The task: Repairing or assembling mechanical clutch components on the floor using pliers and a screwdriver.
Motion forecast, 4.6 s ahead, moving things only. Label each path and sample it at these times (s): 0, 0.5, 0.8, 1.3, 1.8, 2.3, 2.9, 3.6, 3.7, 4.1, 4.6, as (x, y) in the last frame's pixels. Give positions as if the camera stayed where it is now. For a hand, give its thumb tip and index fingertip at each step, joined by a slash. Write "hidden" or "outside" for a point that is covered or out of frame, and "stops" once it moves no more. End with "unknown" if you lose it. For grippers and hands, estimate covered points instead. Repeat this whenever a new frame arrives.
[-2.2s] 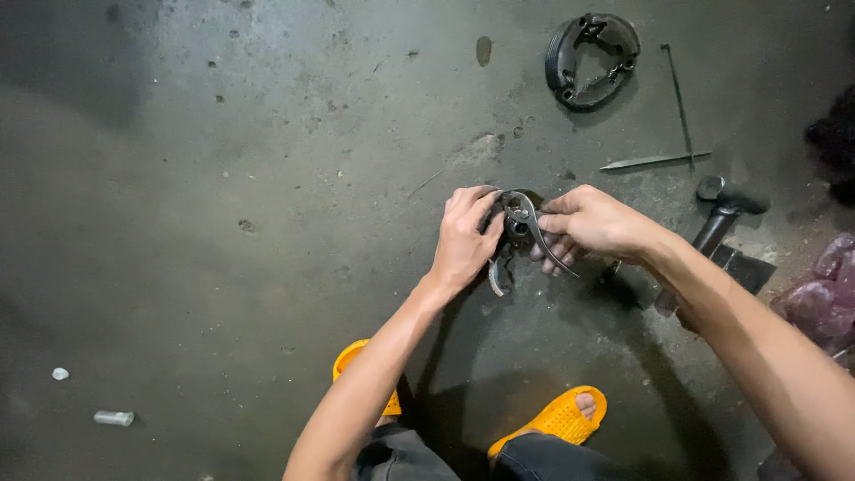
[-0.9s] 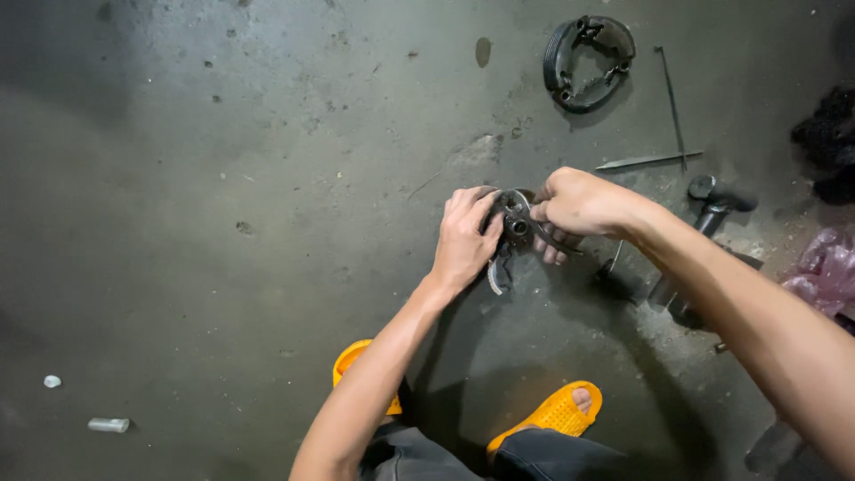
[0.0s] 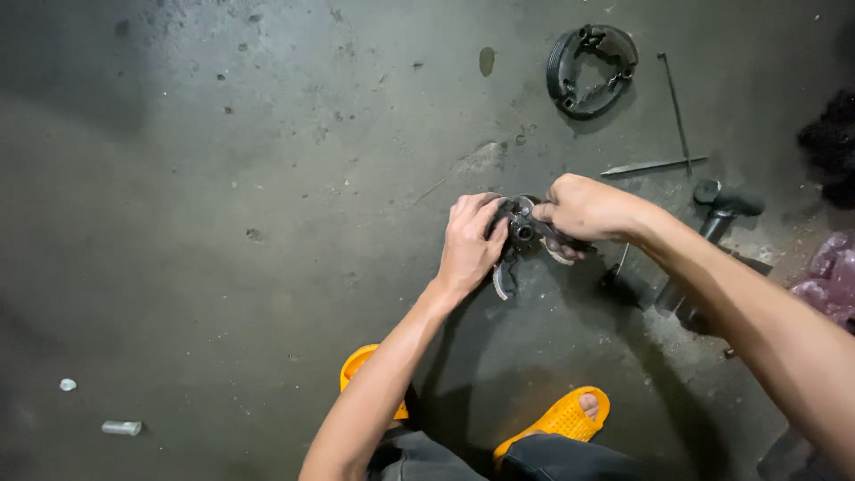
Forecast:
metal slip-joint pliers: (537, 223) (526, 211) (520, 207) (610, 173) (627, 210) (597, 217) (593, 251) (585, 252) (584, 250) (577, 242) (604, 214)
clutch hub assembly with silver shoes: (522, 235) (512, 227) (508, 230) (506, 228) (498, 228) (498, 238) (498, 238) (498, 238) (498, 238) (498, 238) (494, 218)
left hand: (505, 223)/(502, 199) (492, 215)/(481, 185) (496, 229)/(480, 216) (508, 229)/(499, 199) (519, 217)/(504, 203) (509, 144)/(511, 130) (564, 223)/(562, 215) (586, 243)/(585, 238) (589, 244)/(586, 238) (582, 235)/(581, 230) (507, 222)/(505, 212)
right hand: (531, 211)/(556, 241) (525, 201)/(552, 228) (518, 208)/(530, 219) (602, 203)/(611, 186) (613, 228)/(612, 220) (585, 227)/(574, 244) (595, 265)/(571, 263) (586, 269)/(580, 276) (591, 263)/(582, 277) (587, 254)/(576, 266) (596, 229)/(597, 240)

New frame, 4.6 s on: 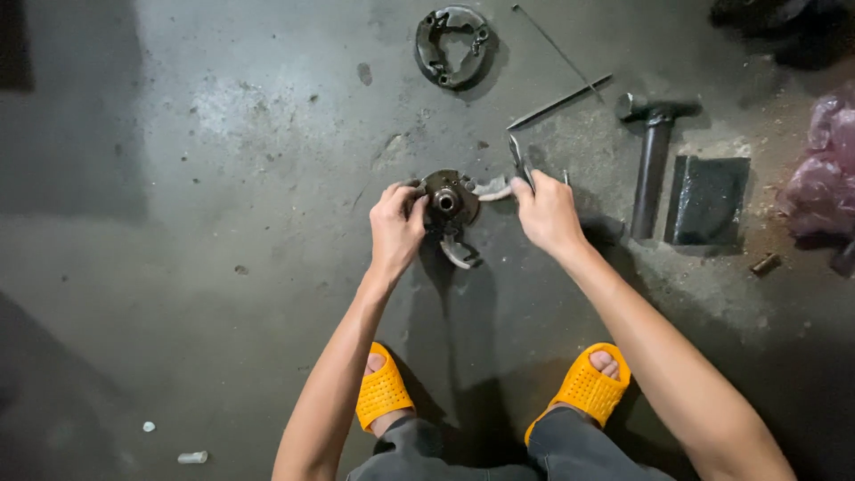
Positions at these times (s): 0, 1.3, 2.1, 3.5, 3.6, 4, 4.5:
metal slip-joint pliers: (520, 163) (490, 208) (514, 218) (475, 168) (488, 169) (496, 184) (480, 223)
clutch hub assembly with silver shoes: (446, 204) (456, 221) (456, 222) (456, 229) stops
left hand: (423, 199)/(418, 191) (460, 221)/(466, 219) (432, 202)/(428, 196) (440, 184)/(433, 180) (441, 186)/(433, 184) (445, 194)/(440, 192) (442, 210)/(443, 199)
right hand: (516, 180)/(527, 190) (482, 220)/(475, 228) (506, 229)/(500, 239) (470, 184)/(473, 197) (481, 183)/(483, 198) (491, 196)/(490, 209) (487, 213)/(480, 224)

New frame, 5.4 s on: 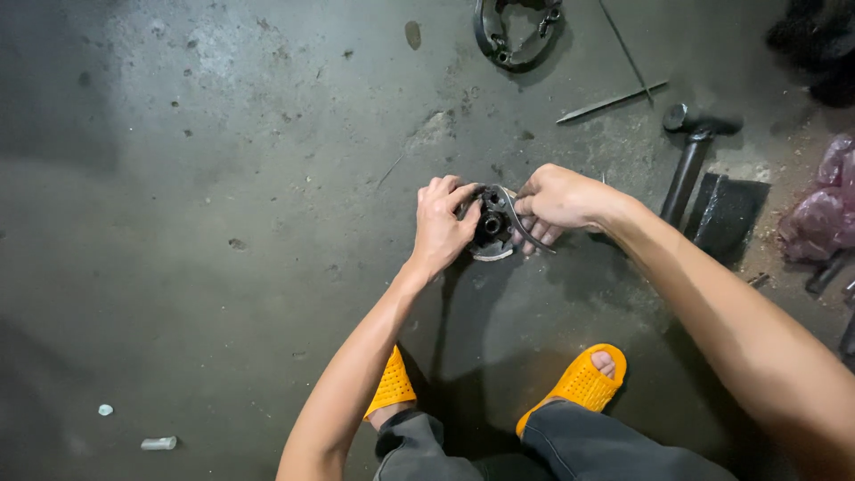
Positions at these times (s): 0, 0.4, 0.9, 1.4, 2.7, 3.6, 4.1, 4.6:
metal slip-joint pliers: (513, 214) (514, 211) (513, 212) (514, 210) (498, 179) (550, 95) (537, 166) (556, 182)
clutch hub assembly with silver shoes: (490, 223) (491, 224) (490, 224) (491, 226) (489, 220) (500, 182) stops
left hand: (478, 204)/(478, 186) (479, 203)/(478, 187) (478, 205)/(477, 187) (481, 210)/(480, 187) (487, 257)/(470, 193) (484, 100)/(482, 87) (522, 155)/(515, 126) (542, 171)/(532, 160)
right hand: (521, 204)/(513, 222) (519, 199)/(518, 220) (519, 199)/(516, 218) (513, 198)/(520, 220) (505, 180)/(510, 190) (549, 111)/(531, 134) (538, 181)/(536, 194) (563, 191)/(550, 188)

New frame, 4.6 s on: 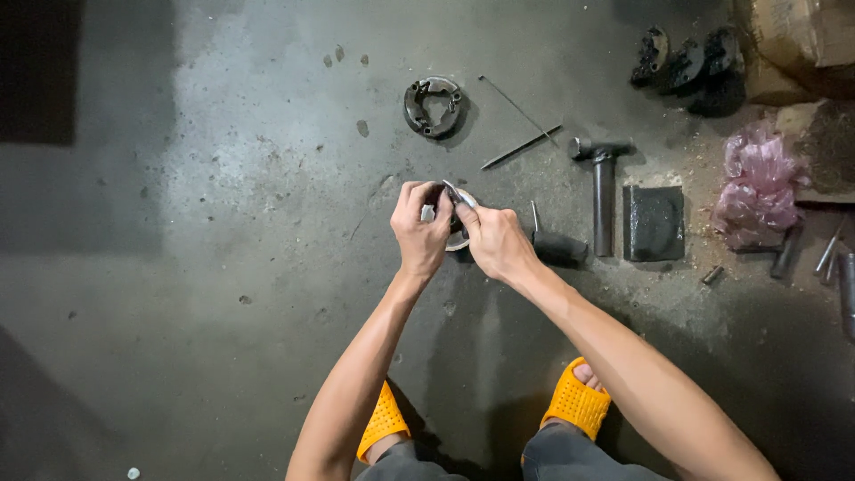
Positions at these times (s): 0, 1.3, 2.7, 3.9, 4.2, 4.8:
metal slip-joint pliers: (458, 199) (471, 204) (494, 186) (463, 216) stops
left hand: (445, 192)/(435, 186) (429, 240)/(435, 242) (439, 195)/(435, 193) (438, 215)/(438, 198) stops
right hand: (459, 202)/(461, 207) (466, 220)/(464, 230) (491, 194)/(491, 210) (462, 202)/(465, 221) (463, 202)/(467, 220) (468, 207)/(475, 223)

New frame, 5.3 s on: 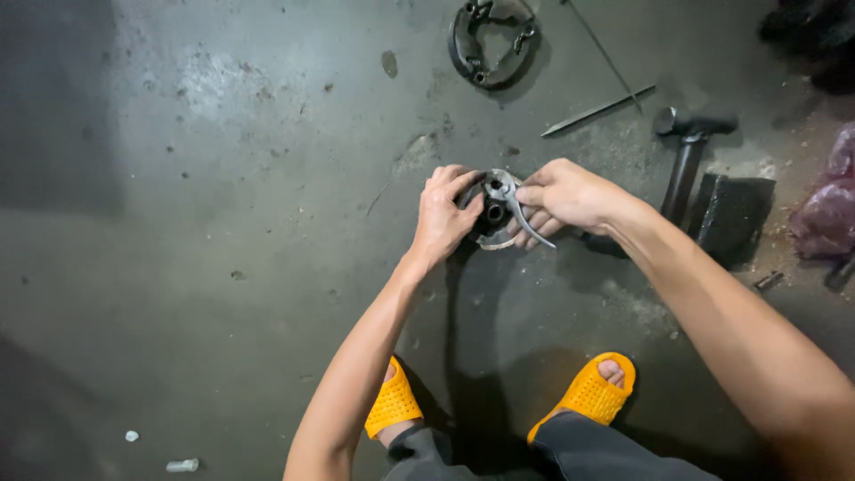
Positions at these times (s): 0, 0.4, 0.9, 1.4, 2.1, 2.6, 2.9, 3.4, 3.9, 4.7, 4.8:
metal slip-joint pliers: (514, 204) (516, 203) (516, 198) (516, 194) (519, 201) (502, 136) (498, 180) (604, 110) hidden hidden hidden
clutch hub assembly with silver shoes: (494, 212) (496, 212) (496, 213) (497, 211) (497, 211) (494, 212) (492, 214) (488, 184) stops
dark ring of clutch shoes: (493, 44) (493, 44) (493, 44) (493, 44) (493, 44) (493, 44) (493, 44) (493, 44) (493, 44) (515, 96) (526, 101)
left hand: (481, 197)/(481, 174) (481, 197)/(481, 174) (481, 198)/(480, 175) (483, 196)/(480, 175) (485, 199)/(474, 165) (513, 242)/(466, 191) (511, 248)/(467, 191) (496, 227)/(460, 156) (438, 111)/(419, 81) (482, 102)/(491, 64) (489, 111)/(503, 70)
right hand: (521, 191)/(512, 209) (520, 185)/(517, 205) (517, 182)/(519, 201) (514, 181)/(522, 203) (520, 186)/(522, 211) (520, 153)/(515, 162) (499, 190)/(504, 195) (598, 134)/(618, 125) (542, 60)/(555, 33) (544, 107)/(537, 82) (552, 109)/(543, 86)

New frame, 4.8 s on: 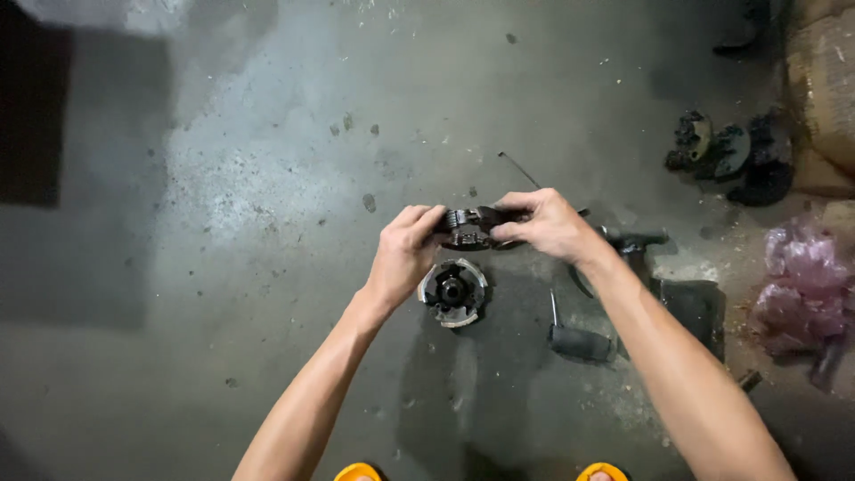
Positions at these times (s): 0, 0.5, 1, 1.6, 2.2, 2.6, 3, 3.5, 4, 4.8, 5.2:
clutch hub assembly with silver shoes: (453, 291) (453, 291) (453, 291) (453, 291) (453, 291) (453, 291) (453, 232) (464, 197) stops
dark ring of clutch shoes: (469, 227) (470, 251) (466, 232) (477, 260) (484, 267) (427, 262) (374, 299) (470, 313) (487, 344) (471, 347) (469, 369)
left hand: (439, 237)/(444, 208) (443, 251)/(465, 226) (445, 245)/(444, 217) (446, 273)/(473, 245) (456, 273)/(465, 242) (411, 262)/(402, 256) (357, 302)/(352, 291) (442, 326)/(450, 302) (449, 364)/(466, 335) (453, 347)/(447, 326) (450, 367)/(459, 358)
right hand: (494, 231)/(487, 214) (490, 254)/(476, 239) (488, 235)/(483, 211) (494, 266)/(479, 247) (496, 284)/(499, 246) (508, 259)/(527, 219) (442, 269)/(464, 217) (481, 320)/(488, 294) (497, 351)/(487, 328) (487, 342)/(477, 319) (501, 360)/(482, 335)

